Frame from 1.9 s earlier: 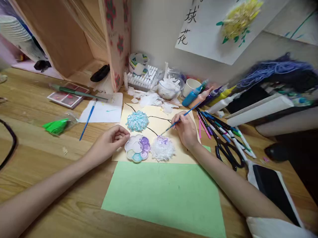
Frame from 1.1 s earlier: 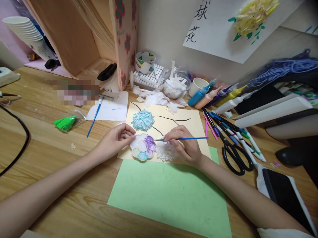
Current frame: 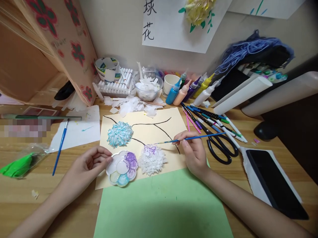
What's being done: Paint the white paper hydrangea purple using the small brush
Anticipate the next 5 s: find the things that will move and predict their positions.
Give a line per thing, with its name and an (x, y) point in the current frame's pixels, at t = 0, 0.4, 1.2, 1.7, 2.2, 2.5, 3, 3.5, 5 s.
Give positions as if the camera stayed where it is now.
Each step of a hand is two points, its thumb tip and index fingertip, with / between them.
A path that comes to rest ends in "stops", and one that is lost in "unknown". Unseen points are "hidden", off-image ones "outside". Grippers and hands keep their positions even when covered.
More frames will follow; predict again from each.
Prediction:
small blue paintbrush: (189, 138) (196, 143) (199, 149) (197, 149) (200, 150) (201, 152) (196, 152) (202, 155) (200, 142)
right hand: (183, 140)/(179, 140) (183, 145)/(179, 144) (183, 149)/(179, 149) (182, 149)/(178, 148) (182, 150)/(178, 150) (182, 150)/(178, 150) (181, 151)/(176, 152) (182, 152)/(179, 153) (193, 142)/(190, 141)

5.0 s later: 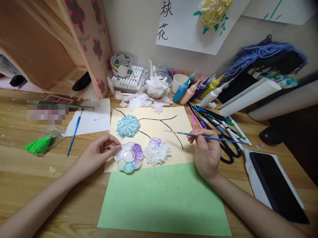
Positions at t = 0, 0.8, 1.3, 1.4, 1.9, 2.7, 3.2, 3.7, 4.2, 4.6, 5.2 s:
small blue paintbrush: (205, 137) (201, 139) (202, 140) (201, 139) (195, 134) (199, 134) (200, 135) (198, 135) (197, 135) (205, 137) (174, 171)
right hand: (198, 136)/(195, 135) (192, 138)/(186, 138) (193, 139)/(187, 139) (192, 138)/(186, 139) (190, 134)/(184, 135) (193, 134)/(188, 135) (194, 135)/(187, 136) (192, 135)/(185, 135) (190, 135)/(184, 135) (197, 136)/(191, 136) (166, 165)/(155, 163)

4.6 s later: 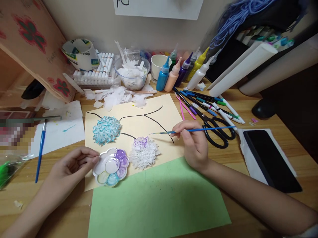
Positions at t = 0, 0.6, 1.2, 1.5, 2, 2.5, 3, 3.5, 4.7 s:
small blue paintbrush: (192, 130) (161, 178) (191, 122) (183, 124) (183, 125) (184, 126) (186, 127) (187, 125) (190, 129)
right hand: (183, 130)/(176, 132) (151, 172)/(138, 174) (188, 121)/(183, 125) (179, 123)/(175, 127) (177, 125)/(172, 129) (178, 125)/(173, 130) (181, 126)/(175, 132) (182, 125)/(175, 130) (185, 128)/(178, 132)

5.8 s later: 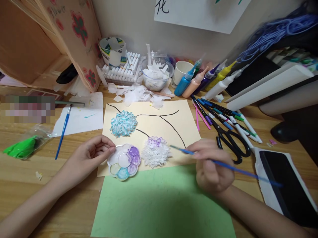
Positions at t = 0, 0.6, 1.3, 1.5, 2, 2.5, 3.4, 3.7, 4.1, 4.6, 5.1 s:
small blue paintbrush: hidden (211, 136) (210, 136) (210, 136) (214, 150) (174, 175) (210, 135) (208, 133) (209, 133) (208, 131) (203, 131)

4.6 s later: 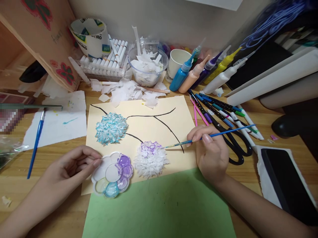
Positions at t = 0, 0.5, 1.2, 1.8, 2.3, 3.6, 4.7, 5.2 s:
small blue paintbrush: (210, 136) (204, 135) (194, 127) (150, 186) (140, 181) (156, 147) (157, 134) (159, 133)
flower-shaped paint palette: (112, 174) (112, 175) (108, 181) stops
left hand: (103, 161)/(101, 162) (102, 160)/(101, 160) (99, 171)/(97, 162) (96, 173)/(96, 165) (97, 170)/(98, 162) (100, 171)/(100, 164) stops
right hand: (202, 133)/(193, 141) (202, 130)/(195, 137) (198, 125)/(197, 126) (144, 187)/(132, 189) (133, 181)/(125, 190) (154, 148)/(149, 155) (155, 133)/(151, 139) (154, 133)/(150, 139)

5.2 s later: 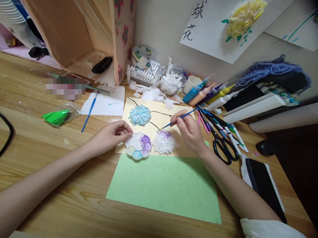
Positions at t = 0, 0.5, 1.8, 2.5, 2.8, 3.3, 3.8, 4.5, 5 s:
small blue paintbrush: (180, 118) (179, 120) (181, 118) (183, 118) (182, 119) (180, 119) (182, 119) (183, 118) (173, 129)
right hand: (177, 117)/(172, 122) (176, 118)/(172, 123) (176, 120)/(171, 126) (178, 119)/(173, 125) (176, 120)/(171, 126) (176, 120)/(171, 126) (177, 120)/(172, 126) (178, 118)/(173, 124) (167, 131)/(161, 135)

